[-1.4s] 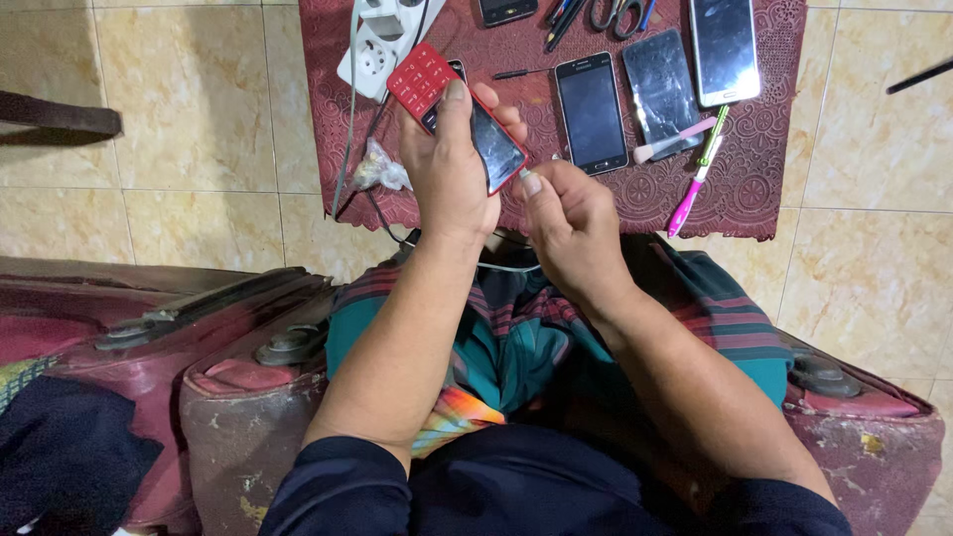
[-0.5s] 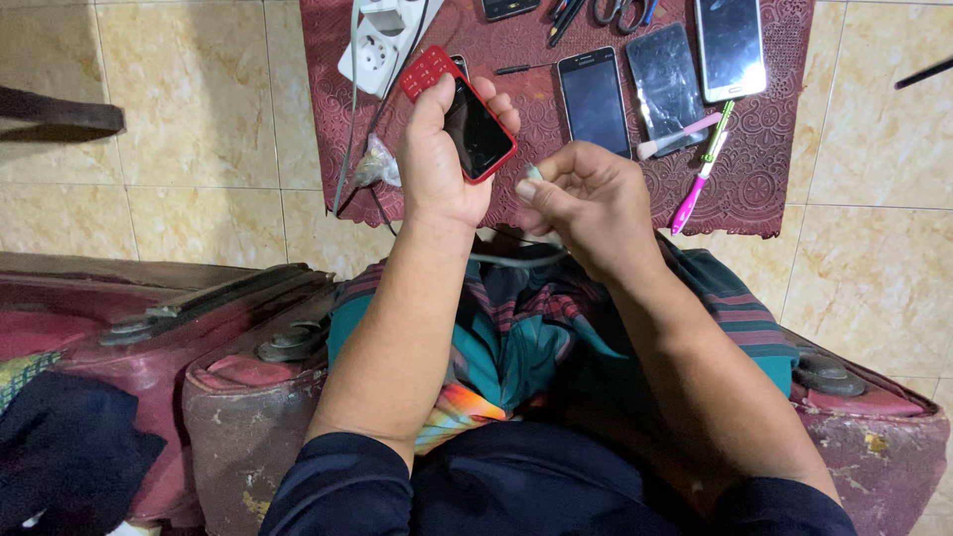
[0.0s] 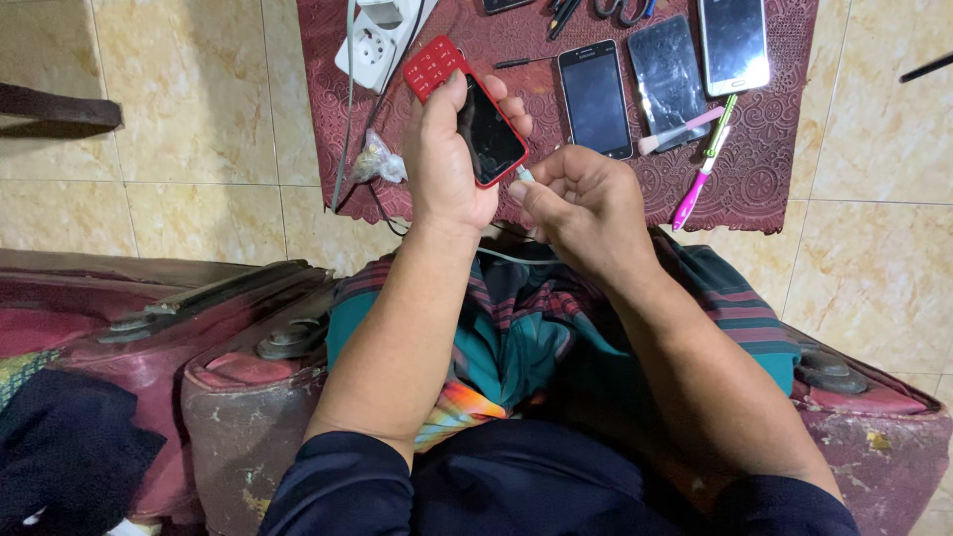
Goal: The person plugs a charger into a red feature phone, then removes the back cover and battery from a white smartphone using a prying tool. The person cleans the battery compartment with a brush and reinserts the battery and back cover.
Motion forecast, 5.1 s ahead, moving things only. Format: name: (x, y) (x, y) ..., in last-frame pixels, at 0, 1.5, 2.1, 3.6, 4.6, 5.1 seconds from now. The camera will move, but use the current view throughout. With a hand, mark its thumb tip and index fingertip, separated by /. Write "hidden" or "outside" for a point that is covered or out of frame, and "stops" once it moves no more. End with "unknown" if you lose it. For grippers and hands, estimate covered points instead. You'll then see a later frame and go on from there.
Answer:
red feature phone: (466, 112) (474, 106) (506, 135) (477, 123) (464, 96) (511, 108)
pale green charging cable: (524, 176) (533, 182) (568, 182) (527, 179) (532, 177) (534, 210)
left hand: (452, 76)/(472, 78) (468, 79)/(483, 79) (497, 106)/(543, 99) (471, 106)/(497, 84) (473, 93)/(473, 66) (500, 82)/(520, 84)
right hand: (516, 185)/(526, 190) (524, 190)/(534, 195) (548, 194)/(545, 134) (531, 183)/(534, 187) (537, 177)/(533, 184) (550, 162)/(533, 167)

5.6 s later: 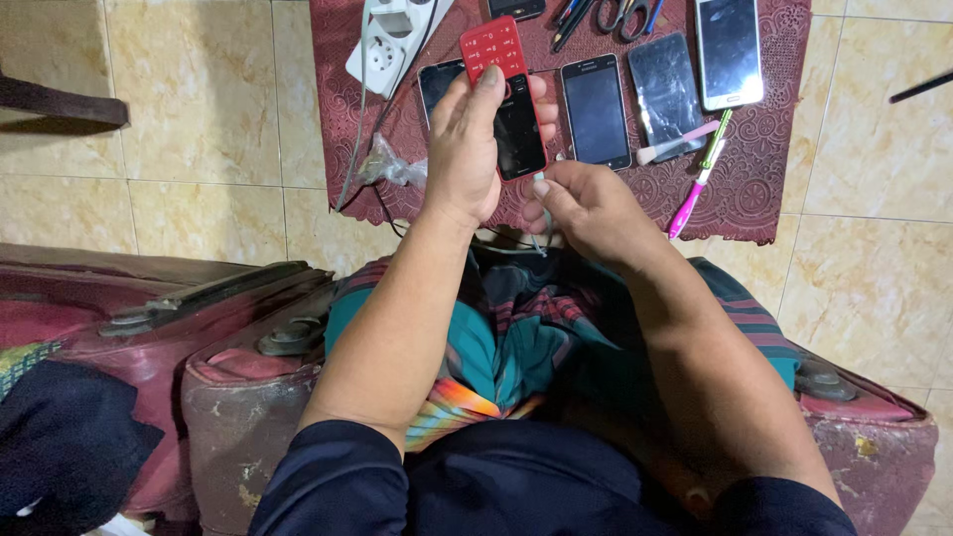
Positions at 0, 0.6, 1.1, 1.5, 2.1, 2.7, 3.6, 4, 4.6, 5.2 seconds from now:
red feature phone: (503, 98) (518, 102) (563, 190) (636, 119) (554, 136) (560, 150) (542, 155) (550, 145) (540, 138) (539, 152)
pale green charging cable: (542, 188) (546, 202) (494, 245) (533, 156) (490, 68) (521, 75) (496, 64) (498, 67) (475, 59) (484, 62)
left hand: (492, 71)/(516, 73) (510, 73)/(530, 87) (574, 168)/(585, 183) (486, 75)/(483, 69) (516, 108)/(534, 101) (536, 113)/(556, 103) (502, 77)/(527, 76) (507, 83)/(532, 81) (483, 73)/(506, 66) (491, 72)/(517, 73)
right hand: (540, 189)/(531, 201) (542, 192)/(532, 202) (593, 139)/(591, 151) (703, 74)/(680, 96) (596, 166)/(587, 169) (572, 172)/(554, 151) (542, 184)/(533, 155) (524, 188)/(549, 143) (535, 199)/(555, 150) (570, 171)/(545, 163)

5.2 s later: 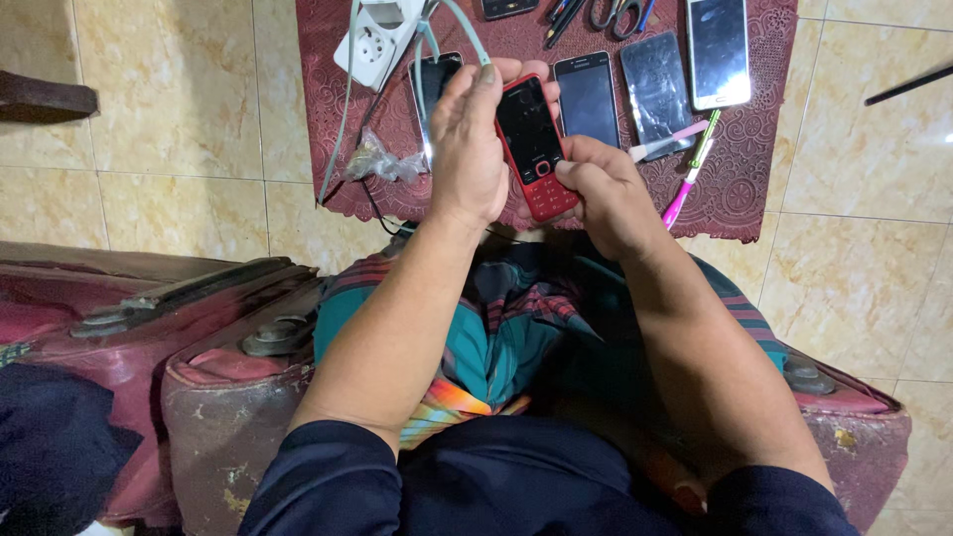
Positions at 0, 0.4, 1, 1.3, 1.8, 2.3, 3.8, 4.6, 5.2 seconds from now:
red feature phone: (536, 149) (536, 148) (535, 148) (536, 148) (538, 150) (538, 149) (562, 144) (571, 143) (573, 142)
pale green charging cable: (482, 55) (484, 56) (484, 58) (484, 60) (486, 62) (485, 62) (503, 77) (509, 95) (506, 96)
left hand: (490, 66)/(516, 68) (492, 69)/(518, 70) (494, 70)/(518, 75) (495, 74)/(519, 78) (495, 74)/(520, 81) (494, 73)/(521, 79) (514, 97)/(530, 87) (501, 90)/(510, 90) (510, 98)/(520, 105)
right hand: (566, 169)/(541, 160) (558, 169)/(535, 159) (560, 169)/(536, 154) (560, 168)/(537, 155) (562, 170)/(538, 157) (558, 167)/(537, 158) (543, 192)/(560, 132) (562, 187)/(578, 125) (568, 184)/(586, 122)

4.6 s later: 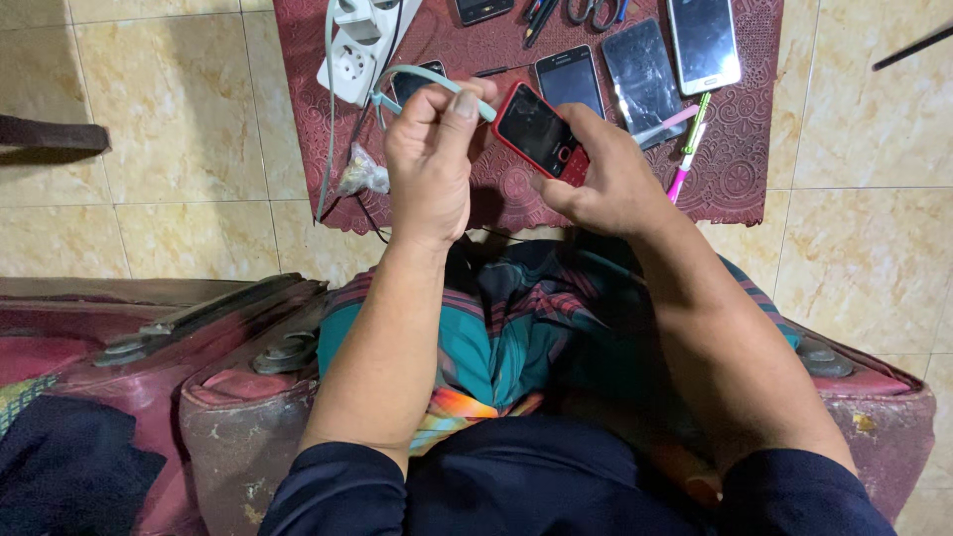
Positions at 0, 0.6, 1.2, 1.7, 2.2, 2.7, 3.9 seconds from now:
red feature phone: (546, 141) (549, 140) (542, 140) (538, 141) (533, 140) (526, 137) (519, 142)
left hand: (465, 97)/(475, 96) (477, 103)/(488, 110) (492, 108)/(500, 104) (500, 110)/(507, 105) (500, 110)/(503, 104) (471, 99)/(488, 98) (522, 131)/(502, 108)
right hand: (540, 186)/(552, 123) (547, 182)/(560, 118) (538, 184)/(555, 116) (526, 189)/(547, 117) (524, 186)/(548, 118) (517, 184)/(549, 110) (524, 178)/(547, 113)

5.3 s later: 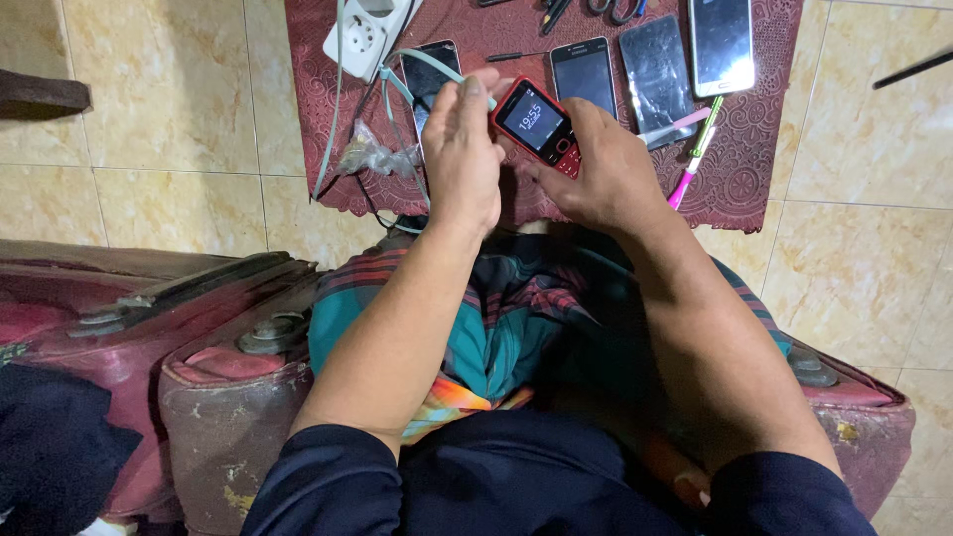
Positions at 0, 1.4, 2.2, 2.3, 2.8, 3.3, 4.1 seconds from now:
red feature phone: (542, 131) (543, 133) (532, 130) (530, 130) (500, 111) (529, 134) (532, 135)
pale green charging cable: (465, 83) (460, 78) (455, 83) (451, 80) (421, 68) (472, 86) (489, 86)
left hand: (471, 84)/(494, 78) (478, 82)/(500, 84) (494, 106)/(505, 108) (488, 106)/(503, 107) (456, 98)/(477, 96) (507, 117)/(510, 119) (512, 119)/(521, 113)
right hand: (528, 171)/(567, 103) (534, 171)/(565, 110) (568, 61)/(569, 57) (540, 10)/(543, 4) outside (523, 183)/(543, 116) (528, 182)/(548, 118)

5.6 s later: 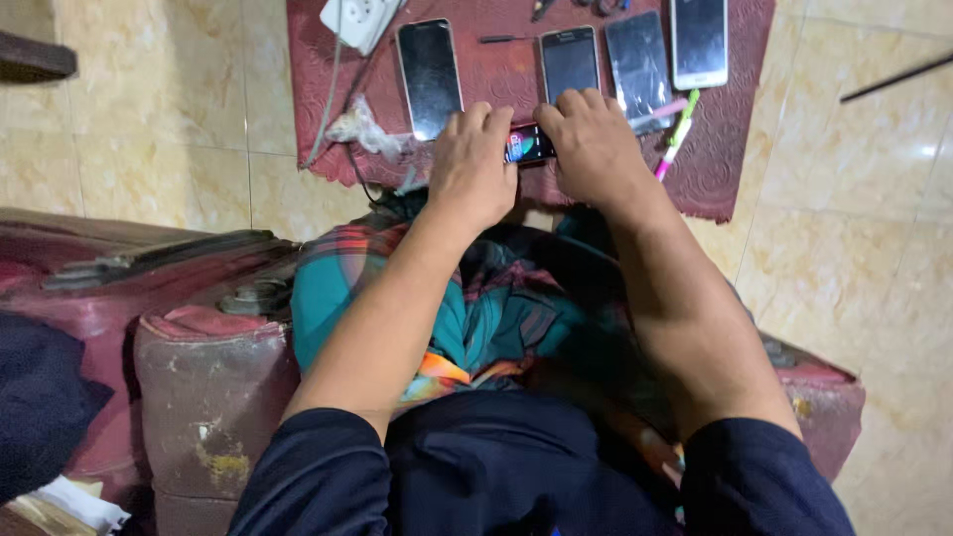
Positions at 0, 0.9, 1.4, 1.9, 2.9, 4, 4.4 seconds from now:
red feature phone: (533, 143) (570, 132) (558, 117) (606, 186) (619, 171) (611, 204) (611, 204)
pale green charging cable: (410, 180) (504, 236) (498, 232) hidden hidden (484, 198) (484, 198)
left hand: (509, 172)/(505, 126) (521, 148)/(481, 137) (520, 144)/(477, 127) (515, 197)/(503, 161) (493, 118)/(439, 84) (765, 528)/(796, 517) (584, 118)/(587, 113)
right hand: (562, 148)/(544, 124) (587, 146)/(580, 104) (590, 149)/(592, 110) (565, 175)/(549, 110) (518, 182)/(525, 143) (680, 117)/(683, 105) (654, 145)/(667, 113)

